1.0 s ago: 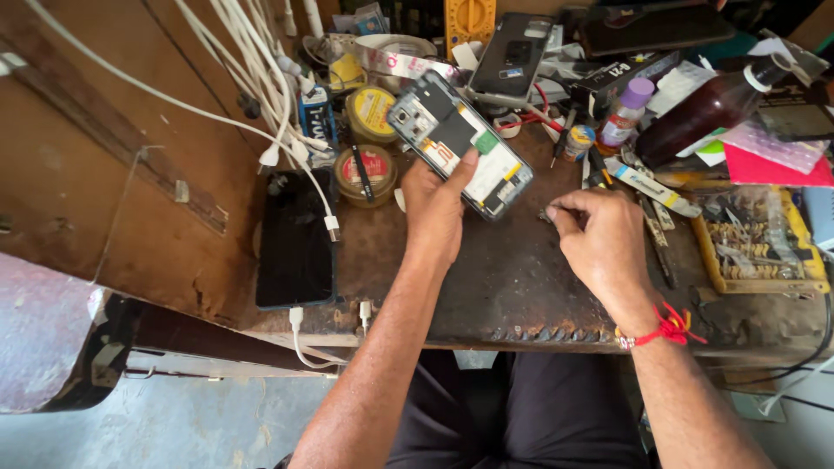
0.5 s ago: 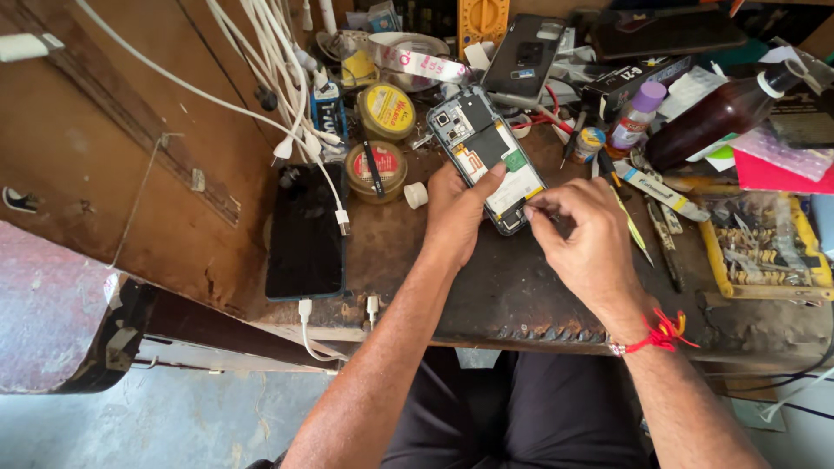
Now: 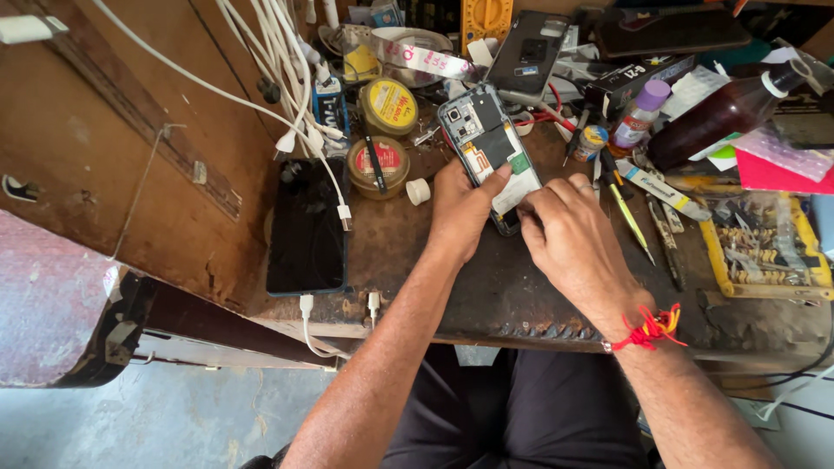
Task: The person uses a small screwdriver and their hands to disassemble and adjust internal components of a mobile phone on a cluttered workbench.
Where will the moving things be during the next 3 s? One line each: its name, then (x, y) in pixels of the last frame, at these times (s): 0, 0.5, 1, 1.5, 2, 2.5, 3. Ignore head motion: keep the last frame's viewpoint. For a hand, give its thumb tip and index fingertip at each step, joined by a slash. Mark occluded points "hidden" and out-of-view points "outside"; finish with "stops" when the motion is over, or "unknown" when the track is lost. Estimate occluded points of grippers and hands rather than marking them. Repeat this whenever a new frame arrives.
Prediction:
small yellow-green screwdriver: (625, 212) (625, 212) (625, 212) (625, 212) (629, 207) (629, 206) (656, 196)
tiny phone component: (540, 210) (550, 213) (559, 216) stops
right hand: (526, 218)/(529, 208) (532, 215)/(542, 209) (576, 209)/(583, 209) (576, 215)/(575, 209) (613, 219)/(637, 211) (631, 215)/(650, 212) (624, 188)/(671, 144)

